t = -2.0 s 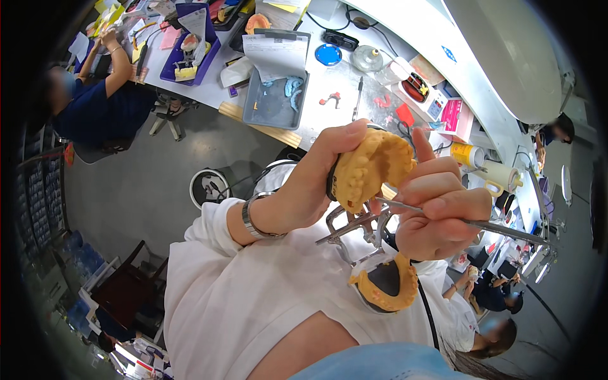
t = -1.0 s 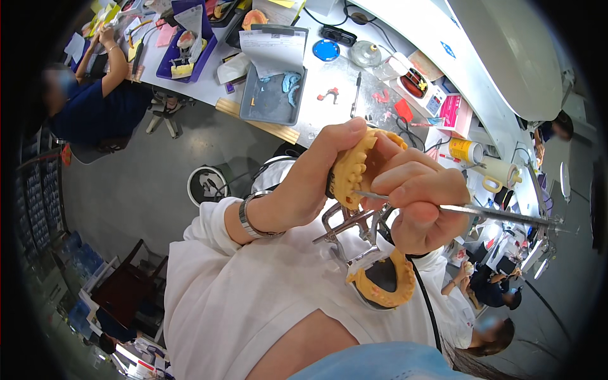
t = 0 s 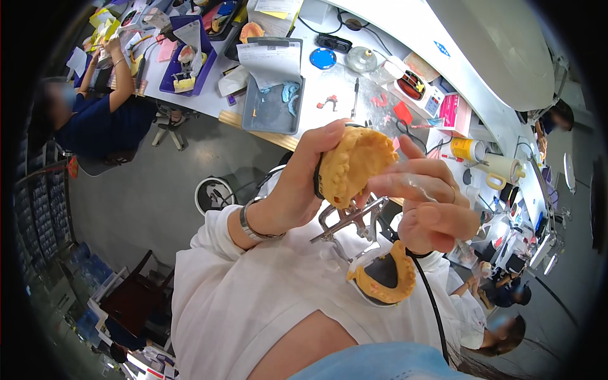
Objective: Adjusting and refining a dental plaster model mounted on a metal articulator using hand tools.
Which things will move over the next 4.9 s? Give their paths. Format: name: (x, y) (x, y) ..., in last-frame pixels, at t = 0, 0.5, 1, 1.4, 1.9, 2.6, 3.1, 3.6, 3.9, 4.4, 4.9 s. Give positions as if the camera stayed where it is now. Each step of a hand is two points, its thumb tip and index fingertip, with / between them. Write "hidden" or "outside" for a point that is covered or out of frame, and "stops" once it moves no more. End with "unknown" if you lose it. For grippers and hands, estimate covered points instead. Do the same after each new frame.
metal articulator with yellow dental models: (355, 217) (343, 191) (308, 144) (299, 139) (310, 129) (257, 147) (253, 168) (257, 170) (261, 164) (267, 170) (266, 162)
metal carving tool: (435, 201) (440, 207) (469, 167) (411, 200) (432, 177) (467, 194) (443, 207) (443, 199) stops
left hand: (318, 121)/(374, 145) (294, 99)/(361, 114) (167, 135)/(262, 68) (141, 140)/(237, 58) (280, 171)/(320, 86) (350, 211)/(313, 113) (331, 189)/(283, 112) (309, 196)/(242, 108) (262, 227)/(175, 124) (336, 214)/(303, 131) (346, 205)/(308, 132)
right hand: (435, 261)/(397, 210) (417, 204)/(391, 184) (471, 161)/(448, 154) (363, 228)/(402, 152) (373, 195)/(423, 139) (487, 227)/(446, 168) (450, 223)/(428, 195) (449, 208)/(428, 191) (451, 202)/(427, 185) (440, 200)/(425, 187) (434, 211)/(420, 188)

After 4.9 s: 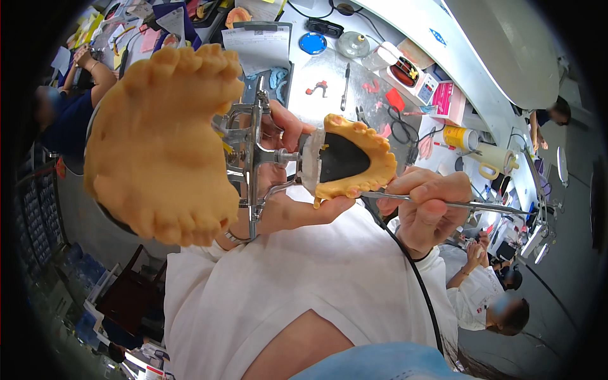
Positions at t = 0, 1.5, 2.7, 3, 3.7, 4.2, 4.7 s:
metal articulator with yellow dental models: (255, 158) (250, 180) (242, 168) (241, 174) (251, 168) (239, 161) (233, 177)
metal carving tool: (445, 202) (439, 190) (441, 196) (438, 196) (437, 207) (422, 215) (438, 205)
left hand: (342, 202)/(301, 125) (327, 207)/(286, 127) (205, 208)/(155, 95) (279, 189)/(247, 100) (333, 198)/(307, 117) (336, 198)/(302, 116) (331, 203)/(281, 120)
right hand: (437, 214)/(421, 188) (421, 195)/(404, 187) (455, 213)/(426, 189) (441, 205)/(416, 189) (422, 213)/(406, 195) (410, 236)/(394, 196) (436, 217)/(414, 193)

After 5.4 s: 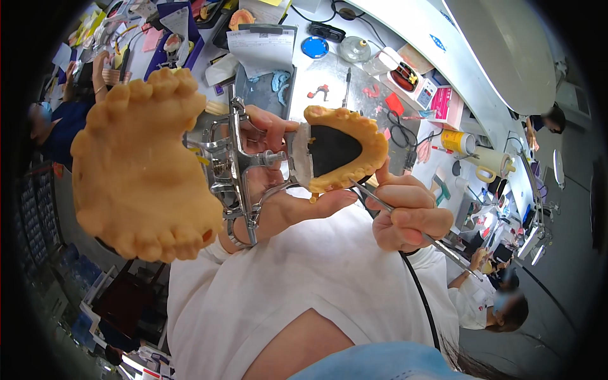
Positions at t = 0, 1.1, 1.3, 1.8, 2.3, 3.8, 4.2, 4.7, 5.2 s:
metal articulator with yellow dental models: (239, 163) (239, 185) (240, 185) (242, 178) (234, 168) (233, 187) (231, 191) (228, 206) (232, 204)
metal carving tool: (416, 230) (423, 224) (417, 228) (440, 206) (453, 210) (442, 206) (447, 210) (452, 219) (454, 205)
left hand: (344, 209)/(280, 121) (313, 204)/(248, 127) (312, 203)/(250, 124) (324, 203)/(263, 122) (293, 215)/(274, 122) (314, 197)/(269, 129) (318, 196)/(273, 138) (330, 214)/(249, 152) (315, 198)/(244, 145)
right hand: (407, 243)/(389, 214) (431, 250)/(404, 216) (422, 245)/(391, 216) (444, 217)/(418, 194) (454, 225)/(431, 184) (447, 231)/(430, 191) (460, 238)/(434, 201) (466, 240)/(441, 200) (457, 208)/(441, 187)

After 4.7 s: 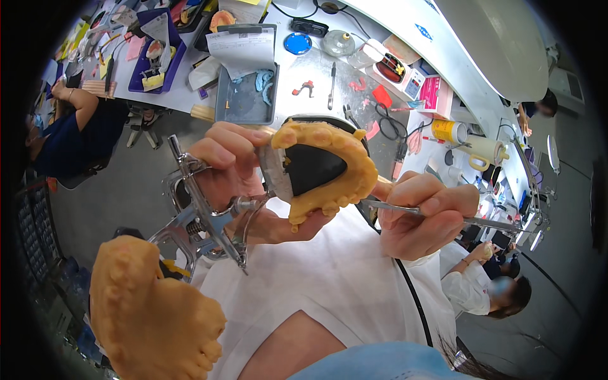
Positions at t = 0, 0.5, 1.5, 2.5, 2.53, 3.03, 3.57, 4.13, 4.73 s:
metal articulator with yellow dental models: (209, 215) (214, 211) (219, 199) (225, 212) (225, 211) (221, 207) (221, 200) (221, 196) (230, 144)
metal carving tool: (442, 216) (443, 201) (442, 203) (441, 223) (441, 224) (438, 228) (439, 223) (427, 231) (440, 203)
left hand: (314, 216)/(225, 159) (299, 199)/(221, 151) (306, 191)/(231, 136) (310, 200)/(234, 151) (308, 199)/(235, 150) (299, 194)/(235, 147) (310, 198)/(230, 140) (287, 197)/(224, 132) (316, 203)/(278, 116)
right hand: (458, 238)/(430, 196) (447, 205)/(429, 182) (433, 207)/(420, 178) (429, 226)/(406, 201) (432, 230)/(405, 202) (439, 244)/(406, 209) (420, 228)/(401, 202) (405, 234)/(378, 208) (453, 224)/(427, 184)

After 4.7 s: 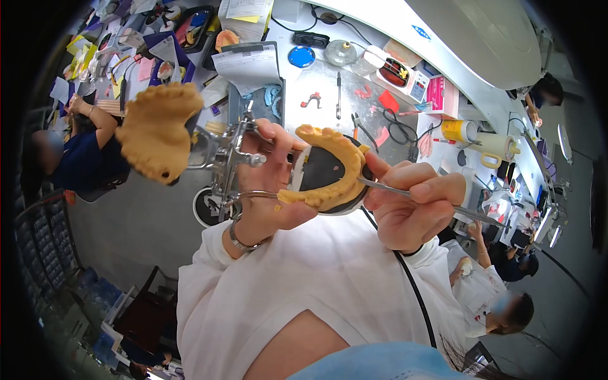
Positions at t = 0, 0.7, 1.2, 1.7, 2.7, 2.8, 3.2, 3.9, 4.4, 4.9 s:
metal articulator with yellow dental models: (233, 160) (255, 145) (261, 143) (253, 146) (269, 144) (269, 143) (266, 142) (265, 146) (270, 146) (276, 144)
metal carving tool: (432, 200) (431, 217) (433, 217) (435, 203) (442, 245) (439, 247) (420, 240) (446, 236) (441, 247) (441, 248)
left hand: (313, 209)/(276, 131) (309, 196)/(292, 127) (317, 193)/(299, 130) (318, 188)/(293, 127) (320, 198)/(307, 137) (317, 197)/(307, 137) (315, 191)/(304, 137) (319, 204)/(305, 136) (312, 201)/(309, 138) (309, 201)/(314, 138)
right hand: (447, 221)/(418, 183) (426, 235)/(407, 195) (419, 229)/(394, 191) (433, 217)/(394, 179) (429, 250)/(415, 214) (418, 253)/(408, 220) (387, 242)/(387, 213) (432, 238)/(410, 215) (416, 255)/(404, 220) (420, 254)/(411, 218)

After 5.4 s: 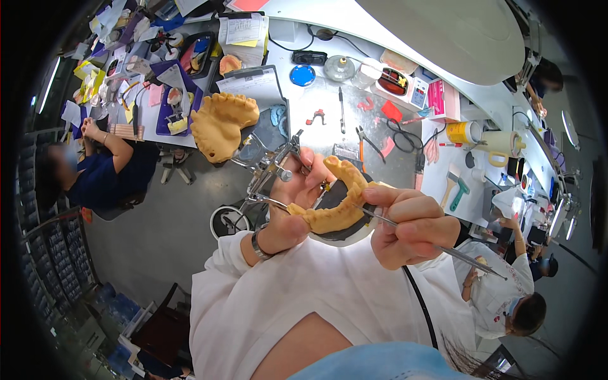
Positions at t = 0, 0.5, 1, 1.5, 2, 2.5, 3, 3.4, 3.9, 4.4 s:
metal articulator with yellow dental models: (273, 168) (270, 165) (269, 166) (271, 168) (250, 179) (272, 192) (274, 182) (270, 179) (266, 186) (262, 191)
metal carving tool: (433, 244) (407, 256) (410, 252) (424, 253) (444, 184) (417, 180) (424, 204) (415, 199) (411, 203) (409, 226)
left hand: (304, 221)/(310, 157) (297, 218)/(310, 159) (298, 221)/(308, 160) (296, 227)/(310, 160) (302, 251)/(291, 165) (302, 271)/(325, 163) (308, 251)/(312, 139) (293, 245)/(309, 151) (289, 246)/(296, 154) (292, 255)/(285, 158)
right hand: (405, 247)/(399, 230) (380, 269)/(379, 232) (379, 258)/(379, 223) (398, 263)/(386, 235) (457, 194)/(427, 166) (416, 186)/(389, 192) (413, 212)/(386, 196) (408, 210)/(378, 197) (399, 217)/(371, 206) (385, 237)/(364, 215)

